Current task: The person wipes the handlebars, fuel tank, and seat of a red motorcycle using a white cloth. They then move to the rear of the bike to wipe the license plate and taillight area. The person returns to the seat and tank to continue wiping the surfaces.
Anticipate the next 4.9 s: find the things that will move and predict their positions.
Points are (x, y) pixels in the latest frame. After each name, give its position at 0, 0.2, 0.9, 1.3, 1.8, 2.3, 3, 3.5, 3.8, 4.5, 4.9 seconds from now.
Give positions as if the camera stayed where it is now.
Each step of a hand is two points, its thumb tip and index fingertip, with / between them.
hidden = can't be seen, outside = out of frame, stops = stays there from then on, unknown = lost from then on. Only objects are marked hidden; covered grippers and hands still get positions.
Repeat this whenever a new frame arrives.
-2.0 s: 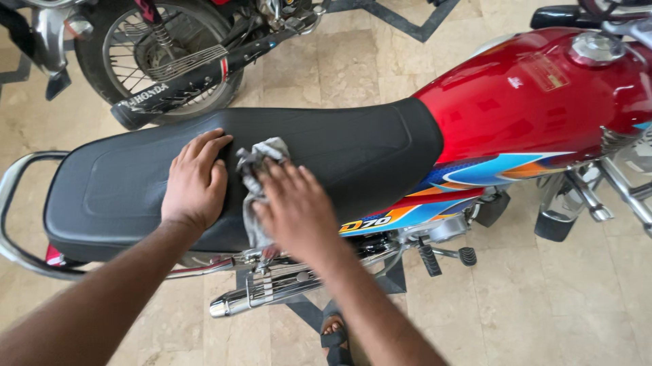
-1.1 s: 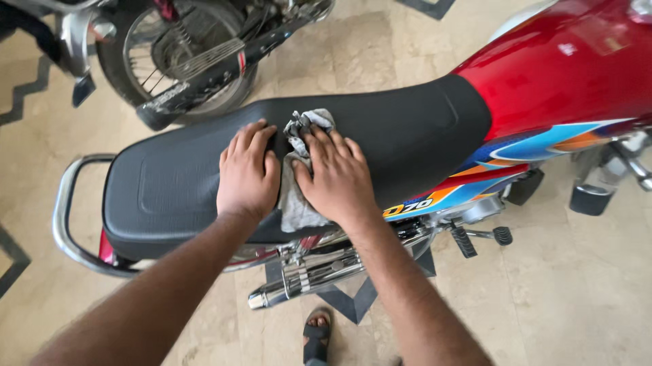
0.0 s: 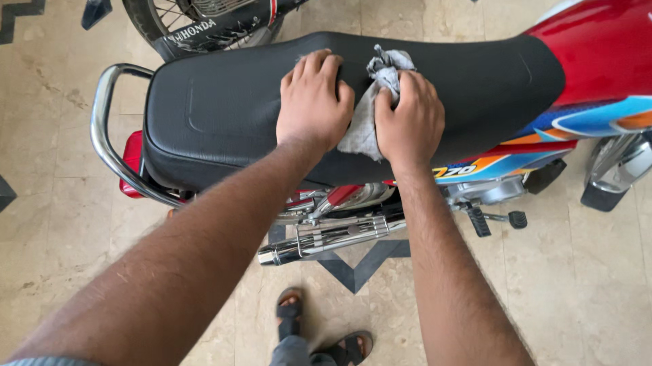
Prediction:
white-grey cloth: (374, 97) (376, 97) (380, 128) (317, 184) hidden hidden (404, 172) (309, 202) (345, 199) (396, 149) (470, 96)
left hand: (342, 85)/(336, 59) (344, 83)/(340, 58) (352, 78)/(347, 59) (353, 80)/(349, 58) (352, 80)/(349, 58) (350, 79)/(347, 58) (353, 80)/(350, 59) (352, 82)/(351, 60) (353, 86)/(352, 64) (349, 82)/(346, 61) (351, 83)/(347, 62)
right hand: (386, 89)/(396, 77) (386, 87)/(398, 76) (369, 140)/(392, 124) (308, 203)/(313, 190) (255, 213)/(268, 193) (265, 212)/(256, 196) (405, 156)/(432, 151) (295, 206)/(328, 195) (342, 202)/(364, 192) (367, 160)/(396, 137) (466, 96)/(485, 75)

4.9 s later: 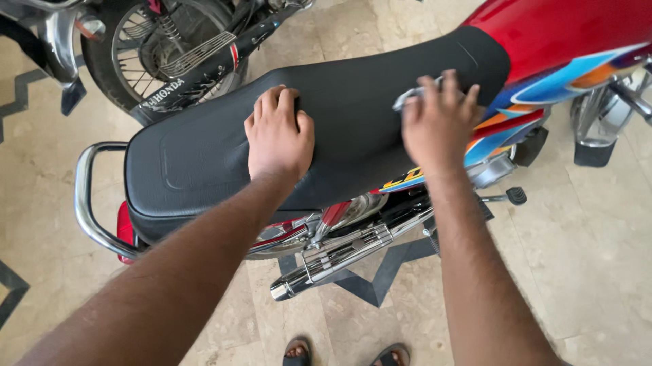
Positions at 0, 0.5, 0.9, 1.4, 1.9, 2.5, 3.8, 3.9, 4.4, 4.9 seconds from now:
white-grey cloth: (418, 96) (399, 75) (330, 106) (306, 84) (314, 87) (315, 87) (261, 92) (256, 85) (271, 92) (278, 127)
left hand: (301, 113)/(294, 94) (301, 113)/(292, 91) (300, 111)/(288, 91) (296, 109)/(286, 93) (309, 116)/(292, 85) (244, 145)/(221, 108) (237, 140)/(228, 105) (237, 139)/(227, 104) stops
right hand: (414, 96)/(425, 74) (395, 75)/(414, 56) (337, 113)/(342, 87) (302, 106)/(312, 77) (312, 99)/(318, 77) (316, 95)/(321, 71) (265, 104)/(268, 73) (262, 97)/(262, 71) (276, 107)/(279, 79) (283, 118)/(283, 111)

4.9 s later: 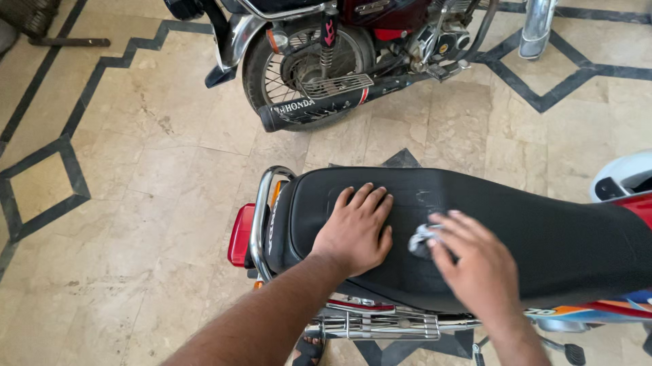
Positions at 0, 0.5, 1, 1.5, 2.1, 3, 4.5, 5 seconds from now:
white-grey cloth: (424, 239) (462, 227) (427, 228) (387, 270) (425, 295) (460, 251) (431, 235) (443, 203)
left hand: (389, 230)/(386, 195) (392, 231)/(389, 195) (388, 229)/(385, 194) (385, 231)/(387, 195) (383, 230)/(385, 194) stops
right hand: (434, 238)/(433, 227) (415, 246)/(417, 234) (397, 252)/(395, 233) (394, 298)/(389, 263) (421, 325)/(416, 287) (453, 274)/(450, 249) (428, 262)/(414, 240) (431, 233)/(427, 210)

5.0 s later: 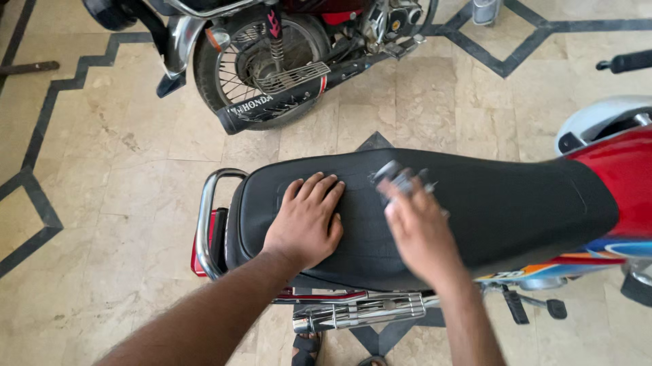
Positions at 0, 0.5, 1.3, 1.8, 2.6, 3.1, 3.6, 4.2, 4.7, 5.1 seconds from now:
white-grey cloth: (397, 180) (391, 155) (360, 147) (384, 186) (498, 188) (494, 192) (425, 199) (389, 189) (409, 156) (368, 192)
right hand: (390, 211)/(384, 189) (382, 177)/(382, 154) (350, 167)/(351, 145) (378, 210)/(372, 187) (467, 202)/(486, 178) (465, 213)/(485, 183) (412, 225)/(416, 196) (384, 210)/(374, 193) (396, 179)/(404, 155) (359, 220)/(360, 194)

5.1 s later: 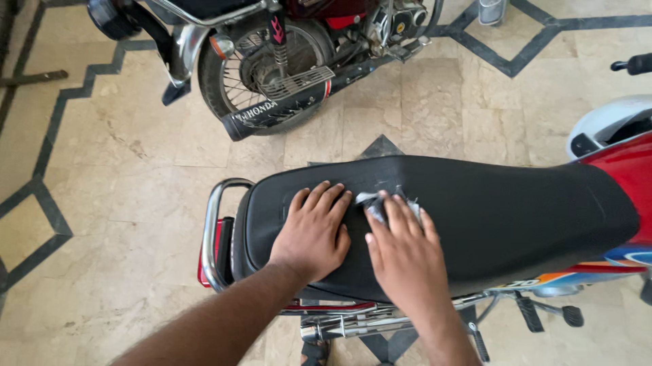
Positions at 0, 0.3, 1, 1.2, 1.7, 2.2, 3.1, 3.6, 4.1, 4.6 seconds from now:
white-grey cloth: (379, 205) (368, 159) (360, 162) (345, 170) (355, 167) (344, 174) (344, 169) (338, 168) (332, 167) (326, 166)
right hand: (370, 234)/(371, 208) (352, 179)/(358, 160) (367, 171)/(367, 155) (350, 181)/(346, 170) (366, 180)/(374, 150) (350, 195)/(346, 169) (340, 175)/(347, 158) (341, 163)/(340, 160) (338, 162)/(340, 164) (333, 180)/(324, 172)

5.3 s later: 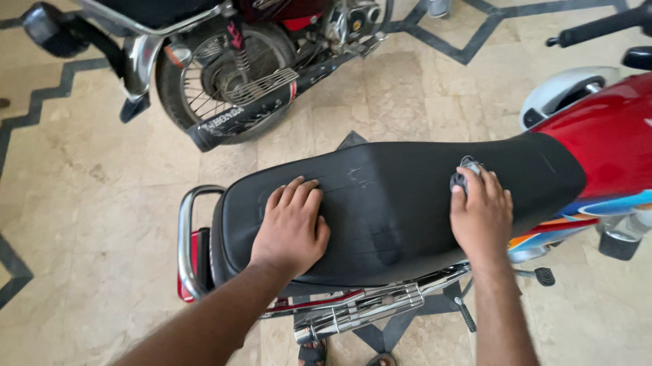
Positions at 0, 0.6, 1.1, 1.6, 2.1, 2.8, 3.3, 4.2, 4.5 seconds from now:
white-grey cloth: (466, 173) (470, 164) (483, 158) (482, 158) (482, 160) (566, 151) (601, 139) (647, 124) (646, 124)
left hand: (320, 220)/(318, 192) (318, 218)/(314, 191) (317, 217)/(314, 189) (319, 226)/(332, 199) (445, 204)/(427, 169) (438, 204)/(429, 168) stops
right hand: (447, 185)/(450, 169) (457, 178)/(459, 161) (465, 174)/(477, 154) (466, 176)/(484, 154) (465, 180)/(479, 158) (546, 177)/(557, 155) (602, 160)/(599, 156) (635, 143)/(639, 136) (635, 135)/(644, 130)

